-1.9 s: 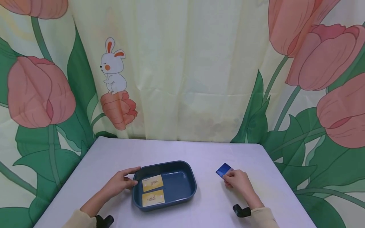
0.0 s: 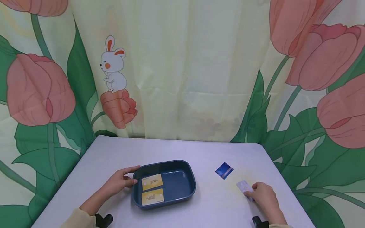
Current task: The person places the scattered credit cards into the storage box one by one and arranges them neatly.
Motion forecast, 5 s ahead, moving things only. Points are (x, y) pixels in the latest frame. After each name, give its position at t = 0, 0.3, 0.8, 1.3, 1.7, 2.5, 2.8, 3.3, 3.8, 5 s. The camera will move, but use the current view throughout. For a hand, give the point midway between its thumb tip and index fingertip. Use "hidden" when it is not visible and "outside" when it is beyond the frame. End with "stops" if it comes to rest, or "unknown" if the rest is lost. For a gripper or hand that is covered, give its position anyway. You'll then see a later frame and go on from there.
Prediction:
pale lavender credit card: (246, 189) (245, 189) (246, 190) (240, 181) (234, 174) (216, 161) (210, 158) (199, 158) (187, 164) (179, 177)
right hand: (252, 194) (252, 194) (253, 190) (249, 181) (243, 174) (226, 163) (218, 161) (208, 161) (195, 165) (185, 174)

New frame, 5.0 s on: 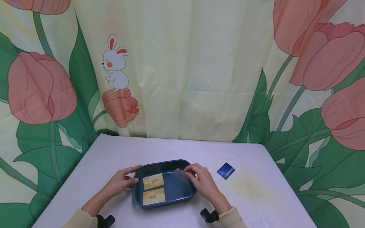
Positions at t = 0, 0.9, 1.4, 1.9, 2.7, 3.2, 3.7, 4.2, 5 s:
pale lavender credit card: (181, 177) (180, 190) stops
right hand: (186, 174) (182, 185) (181, 188) (181, 187) (182, 185) (190, 174) (202, 168) (219, 167) (228, 171)

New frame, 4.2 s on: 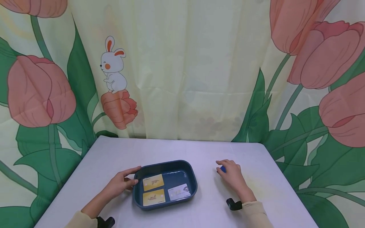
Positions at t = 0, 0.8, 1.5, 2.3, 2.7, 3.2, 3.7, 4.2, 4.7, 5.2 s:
blue credit card: (224, 169) (225, 170) (227, 171) (223, 175) (208, 178) (205, 177) (207, 172) (205, 162) (197, 159) (184, 163)
right hand: (219, 167) (228, 171) (231, 172) (226, 174) (214, 178) (211, 182) (213, 172) (212, 161) (205, 159) (192, 163)

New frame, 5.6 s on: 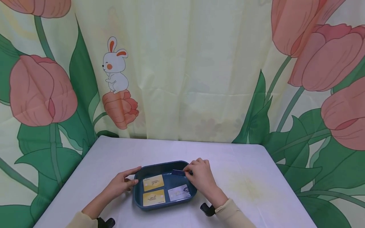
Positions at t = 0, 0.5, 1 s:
blue credit card: (179, 173) (178, 184) (176, 177)
right hand: (187, 173) (185, 182) (181, 179)

